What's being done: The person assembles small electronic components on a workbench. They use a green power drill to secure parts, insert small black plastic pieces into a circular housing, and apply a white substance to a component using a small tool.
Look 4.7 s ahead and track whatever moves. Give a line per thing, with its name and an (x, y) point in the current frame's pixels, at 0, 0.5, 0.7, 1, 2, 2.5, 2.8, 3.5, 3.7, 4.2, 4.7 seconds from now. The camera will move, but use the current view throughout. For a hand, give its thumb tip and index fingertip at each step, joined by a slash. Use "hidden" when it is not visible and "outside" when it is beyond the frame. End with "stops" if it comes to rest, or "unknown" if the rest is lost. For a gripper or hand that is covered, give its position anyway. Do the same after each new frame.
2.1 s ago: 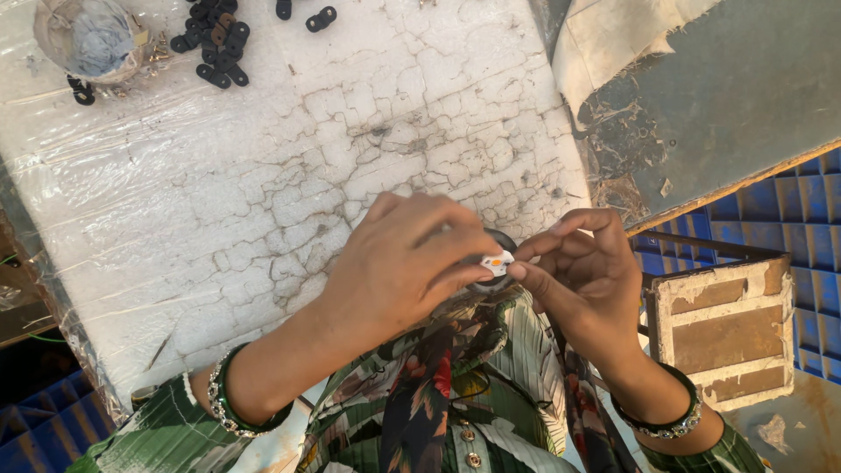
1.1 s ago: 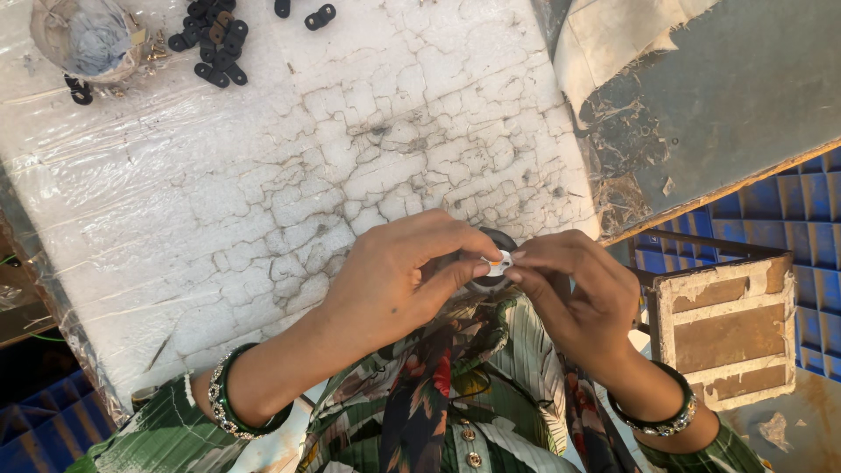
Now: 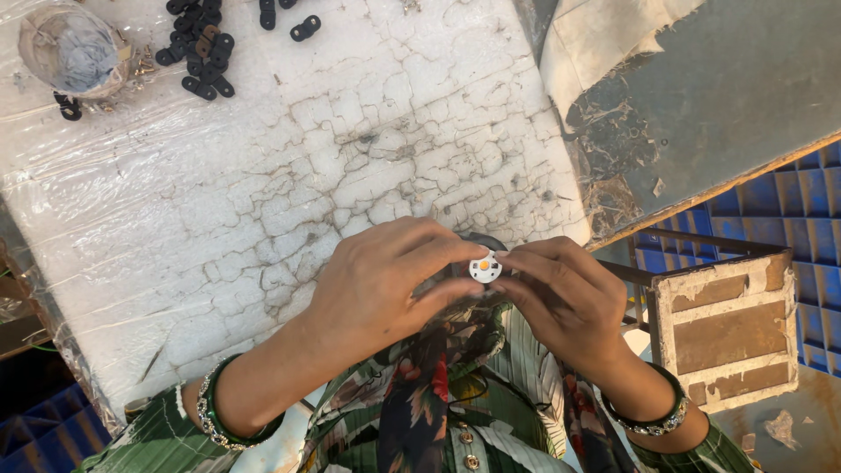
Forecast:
white round LED chip: (485, 268) (486, 262) (484, 259) (483, 266) (479, 265) (466, 256) (468, 259) (474, 266) (475, 265) (492, 303) (493, 309)
black cylindrical lamp housing: (481, 264) (481, 264) (481, 264) (481, 264) (481, 264) (481, 264) (481, 264) (501, 268) (505, 270) (509, 307) (507, 312)
left hand: (476, 297)/(476, 253) (471, 278)/(476, 253) (470, 278)/(476, 248) (474, 283)/(477, 252) (469, 299)/(477, 243) (439, 304)/(463, 271) (454, 314)/(458, 269) (453, 291)/(462, 266) (448, 297)/(461, 269) (475, 322)/(482, 306) (467, 330)/(470, 324)
right hand: (497, 281)/(506, 251) (498, 275)/(509, 252) (483, 289)/(506, 253) (475, 302)/(496, 250) (475, 315)/(492, 254) (502, 277)/(483, 258) (498, 277)/(482, 255) (487, 318)/(494, 301) (482, 319)/(487, 309) (475, 351)/(480, 325) (490, 335)/(496, 305)

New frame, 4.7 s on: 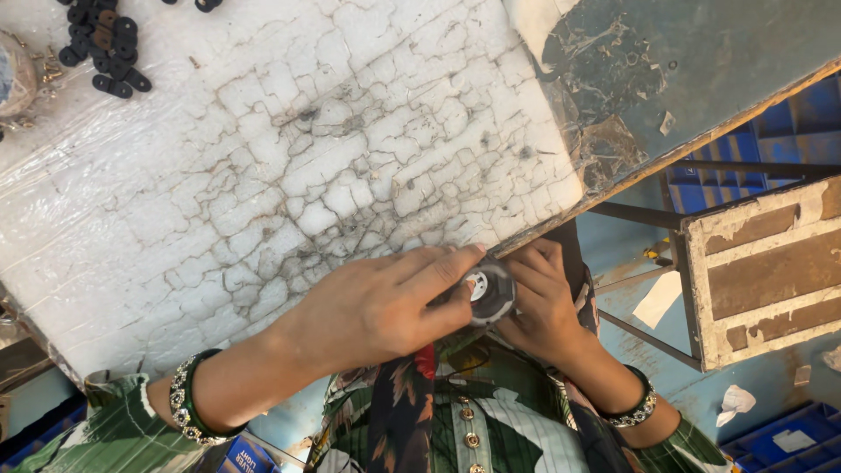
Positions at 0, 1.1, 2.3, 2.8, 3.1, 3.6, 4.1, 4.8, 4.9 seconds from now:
white round LED chip: (476, 284) (469, 278) (472, 280) (479, 280) (485, 281) (489, 278) stops
black cylindrical lamp housing: (484, 290) (474, 284) (471, 289) (478, 289) (486, 286) (494, 277) stops
left hand: (447, 308)/(450, 301) (458, 317)/(462, 281) (456, 319)/(461, 297) (458, 305)/(462, 288) (455, 304)/(468, 288) (472, 297)/(474, 283) (472, 300)/(469, 294) (462, 291)/(464, 290) (462, 290)/(462, 290)
right hand: (488, 305)/(492, 274) (495, 309)/(507, 267) (501, 308)/(513, 272) (509, 302)/(519, 271) (511, 300)/(519, 267) (519, 303)/(519, 271) (514, 301)/(516, 269) (521, 305)/(521, 269) (524, 304)/(522, 269)

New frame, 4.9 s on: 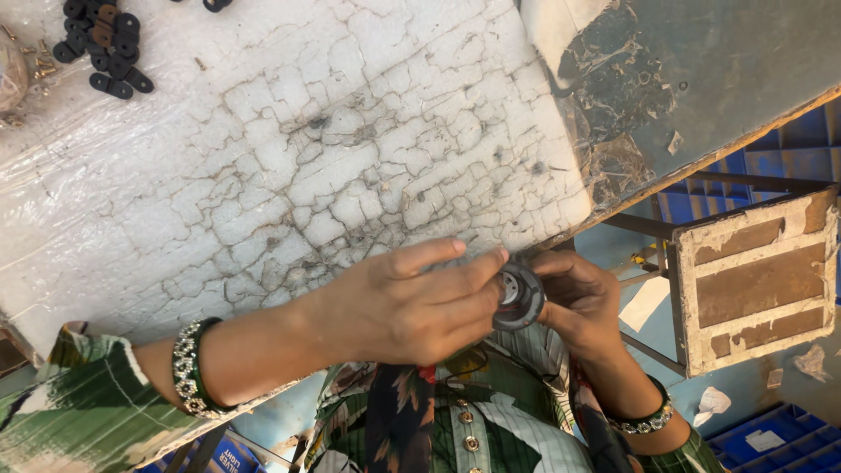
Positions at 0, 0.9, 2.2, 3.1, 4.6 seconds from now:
white round LED chip: (506, 288) (526, 291) hidden (464, 229) hidden
black cylindrical lamp housing: (514, 296) (528, 297) (470, 245) (475, 233) (468, 236)
left hand: (475, 303)/(474, 302) (480, 339)/(487, 317) (450, 294)/(461, 262) (441, 276)/(452, 250) (441, 280)/(430, 261)
right hand: (531, 310)/(529, 272) (540, 296)/(543, 268) (462, 281)/(507, 220) (469, 268)/(514, 198) (485, 85)/(484, 48)

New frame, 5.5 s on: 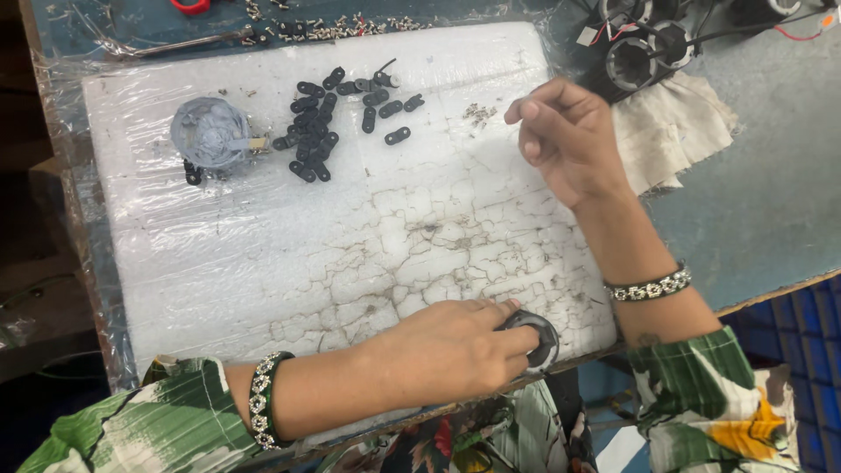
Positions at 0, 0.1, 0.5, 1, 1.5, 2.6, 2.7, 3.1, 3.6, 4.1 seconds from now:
right hand: (529, 107)/(532, 109) (532, 103)/(535, 101) (469, 25)/outside outside outside (470, 30)/(464, 7) (466, 37)/(459, 10) (478, 10)/outside (460, 31)/(456, 6) (439, 44)/(427, 19)

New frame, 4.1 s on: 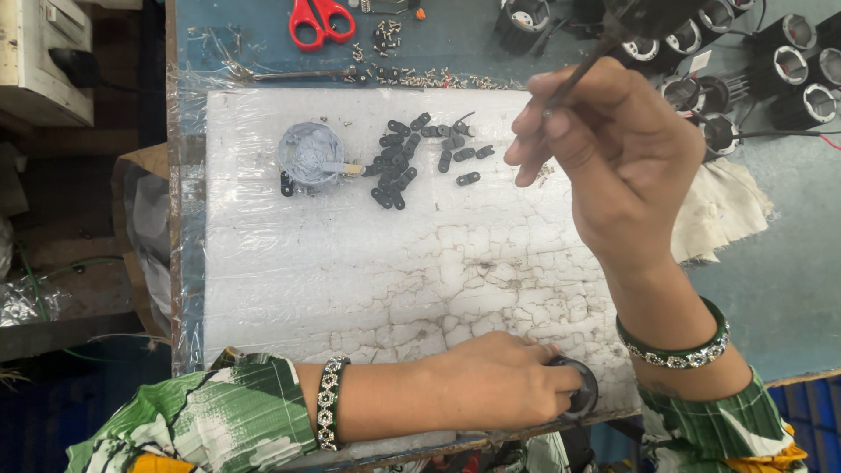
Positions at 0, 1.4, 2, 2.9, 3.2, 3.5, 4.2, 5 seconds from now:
black cylindrical lamp housing: (569, 388) (571, 390) (581, 406) (595, 372) (590, 370) (584, 366) stops
green power drill: (653, 16) (669, 10) (759, 199) outside (777, 460) (747, 461) (721, 440) (740, 438)
right hand: (552, 112)/(543, 93) (570, 108)/(556, 101) outside outside outside outside outside outside

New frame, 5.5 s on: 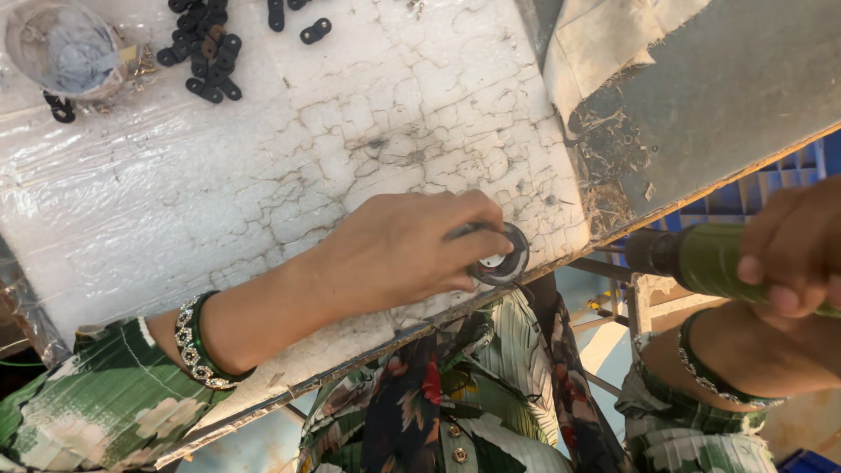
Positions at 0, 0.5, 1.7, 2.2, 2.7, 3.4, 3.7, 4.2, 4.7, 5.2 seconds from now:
black cylindrical lamp housing: (497, 252) (491, 254) (494, 255) (494, 255) (494, 255) (494, 255) (494, 255) (494, 255) (494, 255) (468, 232)
green power drill: (742, 263) (732, 255) outside outside outside outside outside outside outside outside
tiny metal screw: hidden hidden hidden hidden (463, 97) (460, 104) (460, 106) (481, 109) (523, 166) (483, 289)
left hand: (467, 293)/(494, 249) (477, 297)/(493, 215) outside (456, 102)/(469, 59) (458, 107)/(461, 31) (454, 107)/(463, 37) (458, 110)/(464, 43) (469, 119)/(470, 37) (424, 259)/(468, 112) (435, 264)/(483, 187)
right hand: (817, 307)/(834, 299) (725, 284)/(809, 273) outside/(780, 12) outside outside outside outside outside outside outside/(762, 172)

